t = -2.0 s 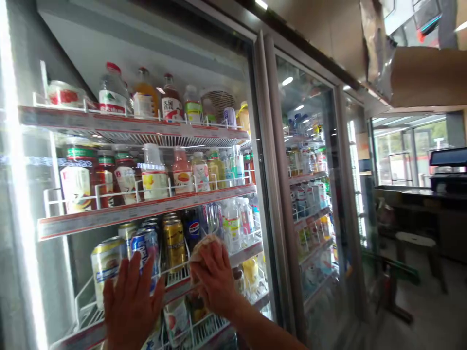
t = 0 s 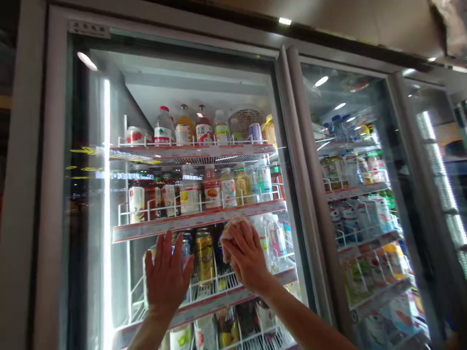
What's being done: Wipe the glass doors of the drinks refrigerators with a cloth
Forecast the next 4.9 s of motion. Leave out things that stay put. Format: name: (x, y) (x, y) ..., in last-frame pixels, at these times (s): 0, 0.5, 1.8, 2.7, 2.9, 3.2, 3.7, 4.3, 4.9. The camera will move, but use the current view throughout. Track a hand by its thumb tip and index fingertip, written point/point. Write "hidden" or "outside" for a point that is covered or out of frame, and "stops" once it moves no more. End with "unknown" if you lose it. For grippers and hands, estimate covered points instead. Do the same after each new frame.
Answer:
crumpled beige cleaning cloth: (234, 231) (273, 213) (224, 239) (256, 224) (240, 231) (267, 215) (231, 236) (256, 209) (273, 194)
right hand: (244, 242)/(234, 229) (260, 229)/(256, 213) (232, 251)/(219, 240) (249, 238)/(241, 224) (241, 246)/(232, 231) (261, 230)/(257, 215) (238, 249)/(226, 238) (250, 227)/(244, 213) (257, 211)/(253, 195)

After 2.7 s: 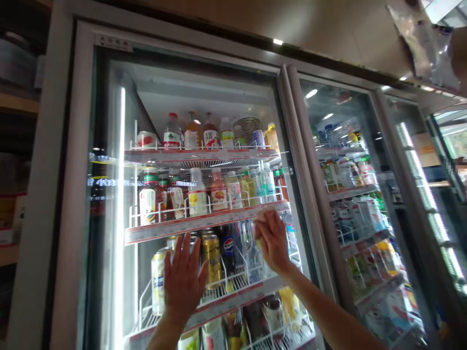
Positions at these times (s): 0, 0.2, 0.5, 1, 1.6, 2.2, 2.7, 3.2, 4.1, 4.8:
crumpled beige cleaning cloth: (266, 222) (250, 229) (276, 213) (242, 234) (266, 207) (281, 193) (225, 206) (242, 195) (210, 213) (219, 214)
right hand: (260, 236)/(252, 222) (252, 243)/(244, 229) (270, 228)/(267, 213) (250, 246)/(238, 236) (261, 225)/(254, 212) (266, 210)/(262, 194) (229, 216)/(220, 203) (233, 213)/(224, 200) (217, 226)/(203, 215) (229, 223)/(214, 214)

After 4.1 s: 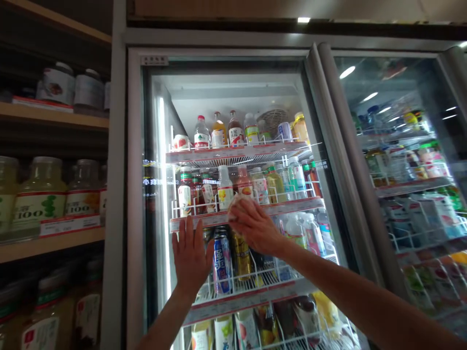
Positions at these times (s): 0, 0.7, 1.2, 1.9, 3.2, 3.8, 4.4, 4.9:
crumpled beige cleaning cloth: (241, 207) (249, 209) (296, 172) (283, 175) (191, 187) (226, 191) (224, 179) (209, 179)
right hand: (248, 220)/(235, 209) (259, 218)/(245, 209) (281, 191)/(274, 176) (270, 196)/(263, 180) (293, 192)/(291, 176) (293, 196)/(290, 179) stops

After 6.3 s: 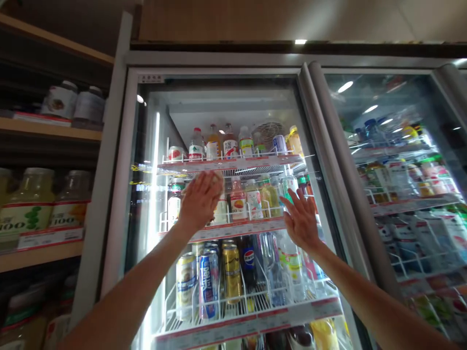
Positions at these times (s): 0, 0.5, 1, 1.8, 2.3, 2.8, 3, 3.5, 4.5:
crumpled beige cleaning cloth: (209, 183) (239, 212) (219, 181) (294, 180) (316, 198) (288, 202) (265, 200) (264, 227) (215, 257)
left hand: (227, 204)/(233, 189) (236, 220)/(246, 207) (239, 202)/(242, 188) (302, 197)/(307, 185) (322, 206)/(331, 197) (295, 219)/(302, 206) (279, 221)/(286, 207) (256, 235)/(267, 222) (206, 265)/(221, 252)
right hand: (287, 212)/(282, 196) (287, 212)/(281, 198) (290, 212)/(283, 196) (357, 214)/(355, 192) (377, 220)/(374, 199) (341, 218)/(334, 196) (315, 221)/(308, 203) (307, 223)/(303, 204) (308, 226)/(307, 208)

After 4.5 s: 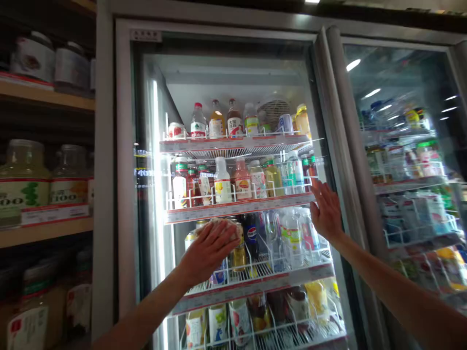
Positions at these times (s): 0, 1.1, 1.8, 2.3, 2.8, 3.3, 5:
crumpled beige cleaning cloth: (225, 231) (210, 197) (258, 193) (284, 196) (298, 196) hidden (312, 201)
left hand: (216, 238)/(230, 226) (231, 222)/(237, 207) (267, 214)/(274, 199) (291, 214)/(308, 205) (300, 223)/(307, 201) (226, 239)/(224, 219) unknown
right hand: (311, 203)/(312, 186) (313, 203)/(310, 187) (313, 207)/(311, 190) (334, 222)/(329, 203) (300, 213)/(299, 194) unknown

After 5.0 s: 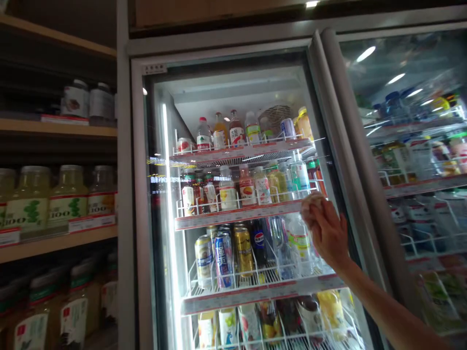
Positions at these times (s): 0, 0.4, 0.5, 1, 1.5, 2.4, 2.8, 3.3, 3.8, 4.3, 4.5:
crumpled beige cleaning cloth: (314, 207) (330, 206) (310, 213) (278, 243) (248, 208) (181, 265) (229, 247) (286, 219) (302, 200) (311, 246) hidden
right hand: (310, 224)/(304, 209) (321, 224)/(318, 209) (312, 230)/(306, 215) (279, 250)/(269, 236) (247, 234)/(242, 218) (180, 280)/(169, 269) (233, 258)/(223, 243) (288, 236)/(278, 220) (304, 221)/(296, 206) (314, 248)/(305, 231) unknown

